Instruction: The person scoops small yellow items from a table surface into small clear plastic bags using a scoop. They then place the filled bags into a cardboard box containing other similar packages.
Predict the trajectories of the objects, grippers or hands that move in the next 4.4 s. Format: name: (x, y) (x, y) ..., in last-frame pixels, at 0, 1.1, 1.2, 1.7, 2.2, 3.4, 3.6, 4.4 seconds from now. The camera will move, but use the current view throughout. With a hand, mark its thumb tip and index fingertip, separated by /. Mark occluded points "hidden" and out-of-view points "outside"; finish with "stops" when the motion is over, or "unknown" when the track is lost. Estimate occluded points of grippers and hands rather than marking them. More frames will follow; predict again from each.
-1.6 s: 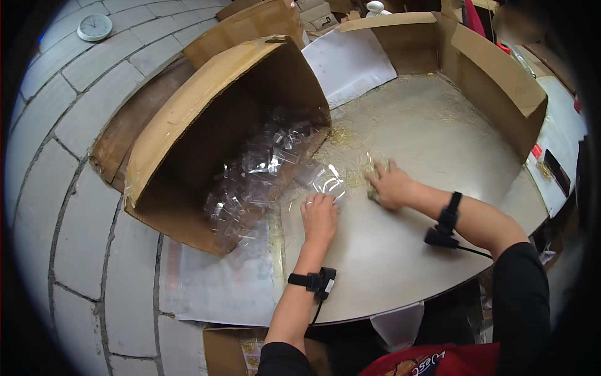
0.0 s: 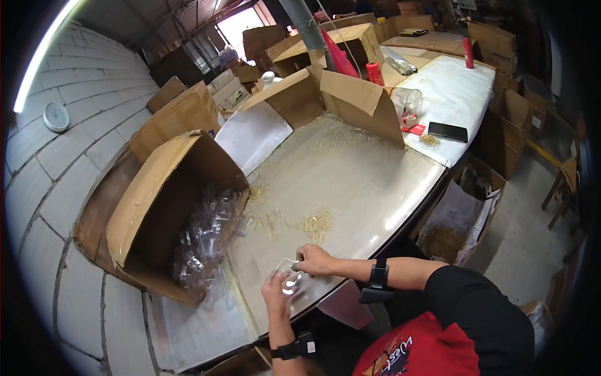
small clear plastic container: (289, 278) (375, 331) (377, 325) (379, 327) (369, 347) (354, 343) (349, 339) (353, 332)
bunch of small gold pins: (317, 226) (305, 256) (315, 265) (375, 326) hidden (354, 343) (351, 339) (353, 333)
left hand: (279, 275)/(281, 270) (354, 322)/(366, 318) (352, 320)/(368, 313) (360, 323)/(372, 317) (359, 334)/(363, 329) (336, 331)/(340, 325) (335, 331)/(339, 325) (333, 334)/(346, 320)
right hand: (293, 267)/(301, 267) (315, 280)/(307, 267) (322, 289)/(314, 276) (378, 291)/(369, 287) (377, 340)/(360, 340) (361, 341)/(344, 332) (358, 336)/(343, 325) (368, 334)/(351, 320)

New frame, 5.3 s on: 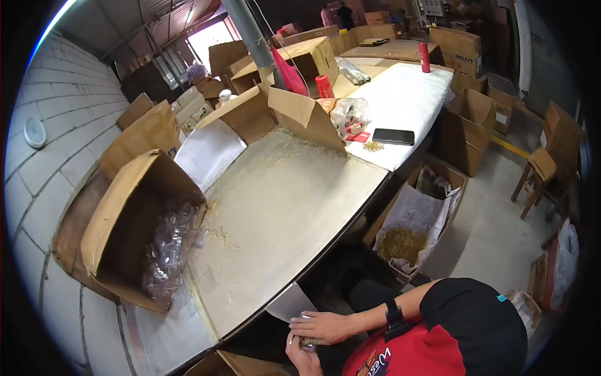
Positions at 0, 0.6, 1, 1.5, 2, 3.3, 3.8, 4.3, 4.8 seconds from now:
small clear plastic container: (309, 342) (305, 334) (298, 341) (316, 349) (328, 336) (337, 338) (319, 344) (311, 335) (318, 335)
bunch of small gold pins: (306, 335) (305, 335) (298, 341) (316, 350) (327, 337) (337, 338) (320, 344) (312, 337) (319, 335)
left hand: (292, 334)/(296, 325) (300, 345)/(297, 328) (305, 347)/(292, 335) (297, 352)/(309, 344) (311, 334)/(320, 329) (321, 333)/(331, 329) (298, 335)/(312, 331) (298, 330)/(302, 324) (297, 333)/(309, 327)
right hand: (308, 344)/(293, 332) (323, 307)/(311, 299) (300, 297)/(287, 291) (235, 269)/(229, 257) (250, 299)/(239, 288) (341, 316)/(329, 314) (325, 337)/(308, 333) (326, 338)/(307, 330) (325, 311)/(316, 307)

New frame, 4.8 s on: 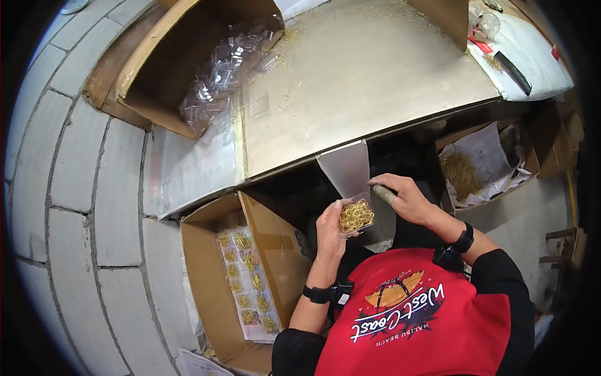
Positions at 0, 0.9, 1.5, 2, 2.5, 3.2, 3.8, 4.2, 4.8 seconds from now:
small clear plastic container: (356, 215) (359, 209) (352, 213) (364, 208) (340, 203) (245, 318) (292, 343) (293, 340) hidden
bunch of small gold pins: (356, 216) (358, 209) (350, 215) (362, 210) (339, 204) (245, 318) (292, 343) (293, 340) hidden
left hand: (336, 202)/(350, 201) (360, 222)/(353, 196) (338, 205)/(348, 198) (343, 204)/(353, 196) (311, 198)/(328, 193) (232, 326)/(234, 320) (281, 343)/(283, 340) (279, 338)/(279, 337) (217, 231)/(217, 226)
right hand: (379, 193)/(372, 183) (365, 213)/(358, 190) (369, 223)/(355, 207) (374, 198)/(367, 182) (358, 183)/(350, 171) (373, 174)/(367, 165) (375, 181)/(369, 175) (372, 185)/(365, 179) (385, 44)/(385, 42)

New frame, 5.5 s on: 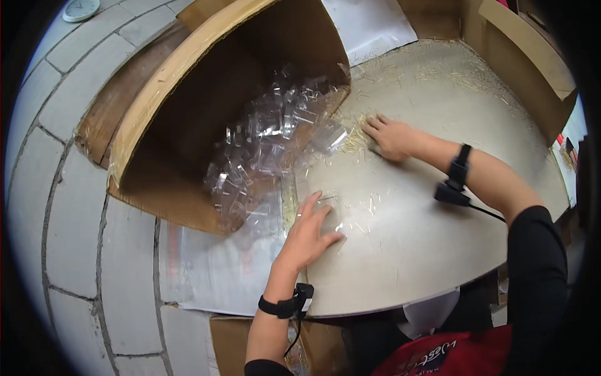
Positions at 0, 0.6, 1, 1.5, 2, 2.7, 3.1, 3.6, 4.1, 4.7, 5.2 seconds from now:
small clear plastic container: (328, 215) (367, 247) (350, 280) (408, 331) (427, 323) (423, 328) (410, 319) (413, 318) (424, 322) (421, 344) (428, 346)
bunch of small gold pins: (357, 134) (442, 218) (427, 238) (414, 257) (426, 320) (421, 330) (410, 320) (412, 319) (424, 324) (421, 346) (429, 349)
left hand: (337, 231)/(328, 205) (337, 262)/(324, 246) (351, 266)/(347, 263) (398, 325)/(405, 318) (410, 312)/(430, 309) (412, 315)/(422, 311) (405, 311)/(411, 309) (400, 308)/(414, 309) (410, 310)/(421, 305) (416, 331)/(426, 330) (414, 323)/(427, 321)
right hand: (374, 145)/(369, 123) (454, 200)/(454, 175) (437, 226)/(431, 200) (414, 258)/(409, 238) (463, 319)/(456, 316) (408, 219)/(397, 209) (361, 192)/(347, 179) (366, 269)/(345, 252) (404, 297)/(394, 282) (450, 334)/(447, 327) (440, 352)/(437, 347)

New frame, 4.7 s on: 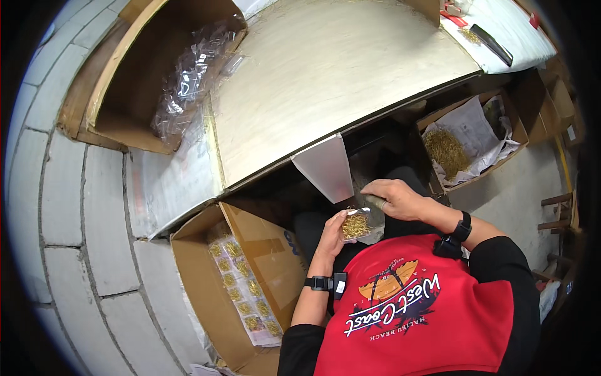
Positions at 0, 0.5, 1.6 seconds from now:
small clear plastic container: (355, 225) (347, 212) (357, 209)
bunch of small gold pins: (354, 226) (348, 214) (360, 209)
left hand: (343, 209)/(356, 210) (327, 192)/(345, 192) (358, 198)/(360, 192)
right hand: (371, 200)/(364, 192) (362, 216)/(350, 205) (363, 185)/(356, 176)

